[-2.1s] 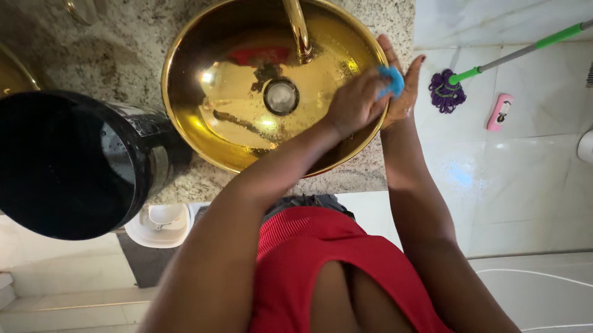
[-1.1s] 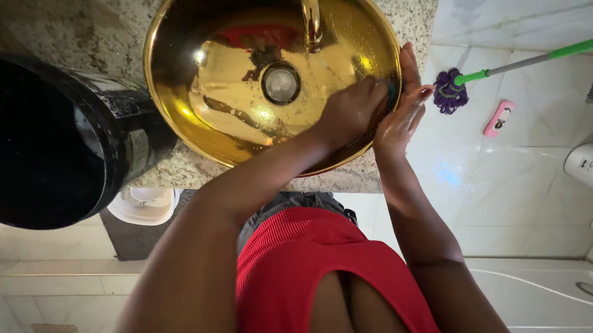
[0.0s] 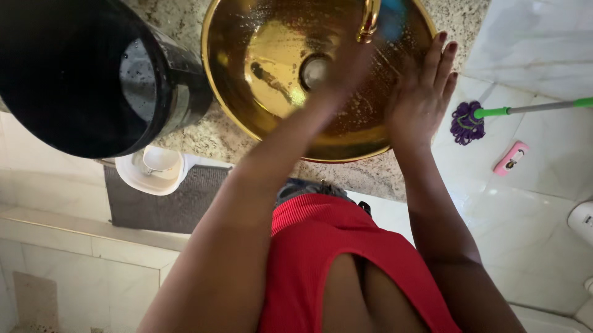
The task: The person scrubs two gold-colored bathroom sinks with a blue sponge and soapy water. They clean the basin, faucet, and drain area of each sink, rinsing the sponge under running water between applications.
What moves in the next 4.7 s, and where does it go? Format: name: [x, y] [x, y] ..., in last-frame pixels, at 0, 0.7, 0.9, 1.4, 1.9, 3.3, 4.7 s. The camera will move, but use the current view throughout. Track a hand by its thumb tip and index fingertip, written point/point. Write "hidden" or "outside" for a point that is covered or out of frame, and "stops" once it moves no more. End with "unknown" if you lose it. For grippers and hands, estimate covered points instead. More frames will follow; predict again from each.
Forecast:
blue sponge cloth: [391, 19] [415, 24] [265, 31] [318, 38] hidden [254, 24] [250, 100]
left hand: [365, 43]/[379, 22] [391, 35]/[392, 14] [293, 59]/[292, 58] [313, 52]/[310, 43] unknown
right hand: [402, 86]/[409, 65] [402, 80]/[422, 53] [405, 80]/[418, 56] [398, 79]/[403, 62] [395, 86]/[398, 71] [279, 32]/[274, 35] [252, 89]/[255, 80]

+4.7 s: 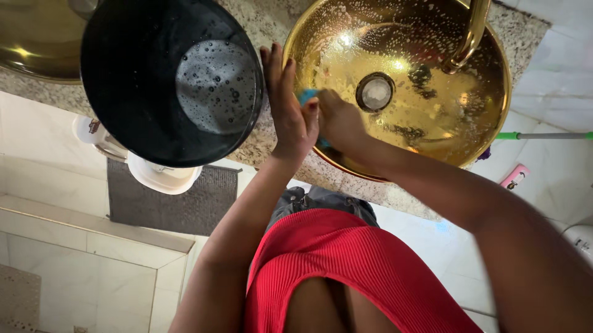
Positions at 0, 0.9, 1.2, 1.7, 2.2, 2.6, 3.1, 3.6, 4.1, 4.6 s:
blue sponge cloth: [310, 102] [337, 144] [348, 122] [381, 129] [456, 91] [344, 130] [316, 62] [331, 64] [358, 103] [363, 133]
left hand: [312, 96]/[290, 55] [301, 78]/[298, 48] [307, 70]/[311, 51] [311, 69]/[313, 49] [324, 77]/[330, 64] [324, 74]/[314, 49] [304, 105]/[300, 71] [302, 104]/[310, 86] [334, 110]/[340, 95] [376, 76]/[376, 65]
right hand: [315, 91]/[320, 82] [336, 119]/[340, 115] [357, 110]/[355, 102] [380, 126]/[381, 122] [417, 74]/[420, 43] [341, 103]/[345, 99] [317, 73]/[319, 56] [333, 60]/[342, 46] [363, 97]/[368, 89] [366, 114]/[369, 115]

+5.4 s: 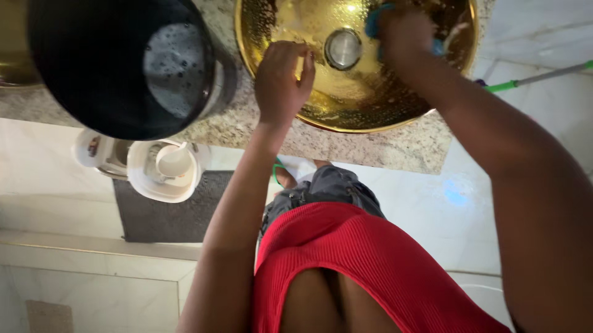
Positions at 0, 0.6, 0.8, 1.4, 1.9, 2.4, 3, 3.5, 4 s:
blue sponge cloth: [382, 23] [314, 47] [384, 33] outside outside outside outside outside hidden
left hand: [309, 55]/[306, 54] [308, 56]/[305, 55] [309, 55]/[305, 54] [313, 58]/[311, 49] [314, 57]/[311, 50] [320, 61]/[308, 39] [321, 59]/[307, 29] [319, 51]/[312, 25] [316, 51]/[302, 14]
right hand: [387, 50]/[388, 44] [323, 60]/[322, 50] [377, 43]/[369, 34] outside [397, 12]/outside [325, 13]/outside [337, 16]/outside outside unknown

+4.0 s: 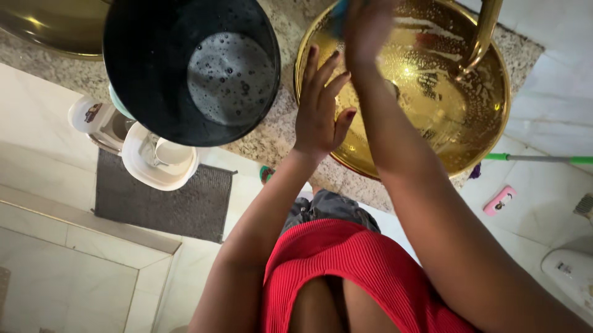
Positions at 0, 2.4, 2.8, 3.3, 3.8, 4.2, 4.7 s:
blue sponge cloth: hidden [322, 55] [416, 45] [352, 30] [319, 26] [350, 106] [344, 122]
left hand: [353, 106]/[345, 71] [360, 104]/[346, 68] [353, 87]/[341, 64] [352, 101]/[338, 66] [362, 144]/[358, 116] [331, 184]/[336, 175] [338, 180]/[341, 176]

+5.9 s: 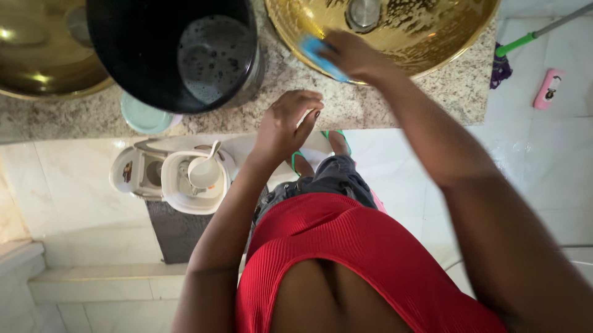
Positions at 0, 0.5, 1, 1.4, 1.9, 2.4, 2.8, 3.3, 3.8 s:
blue sponge cloth: [320, 56] [324, 65] outside [458, 21] outside outside outside outside outside
left hand: [317, 116]/[319, 110] [312, 106]/[316, 98] [334, 86]/[337, 77] [403, 37]/[394, 11] outside [450, 7]/outside [445, 13]/outside outside outside
right hand: [322, 52]/[332, 47] [334, 68]/[336, 63] outside [442, 54]/[456, 34] outside outside outside outside outside

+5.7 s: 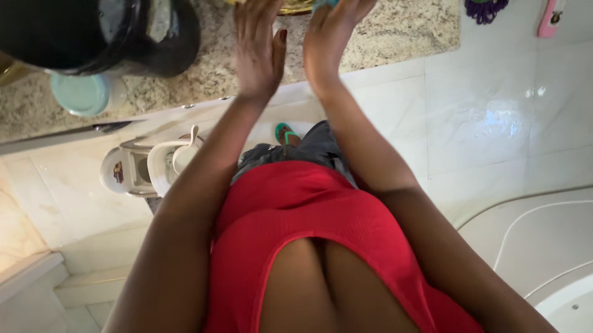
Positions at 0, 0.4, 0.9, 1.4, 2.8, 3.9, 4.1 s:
blue sponge cloth: hidden [279, 25] hidden hidden outside outside outside
left hand: [281, 31]/[275, 0] [280, 43]/[287, 22] outside outside outside outside outside

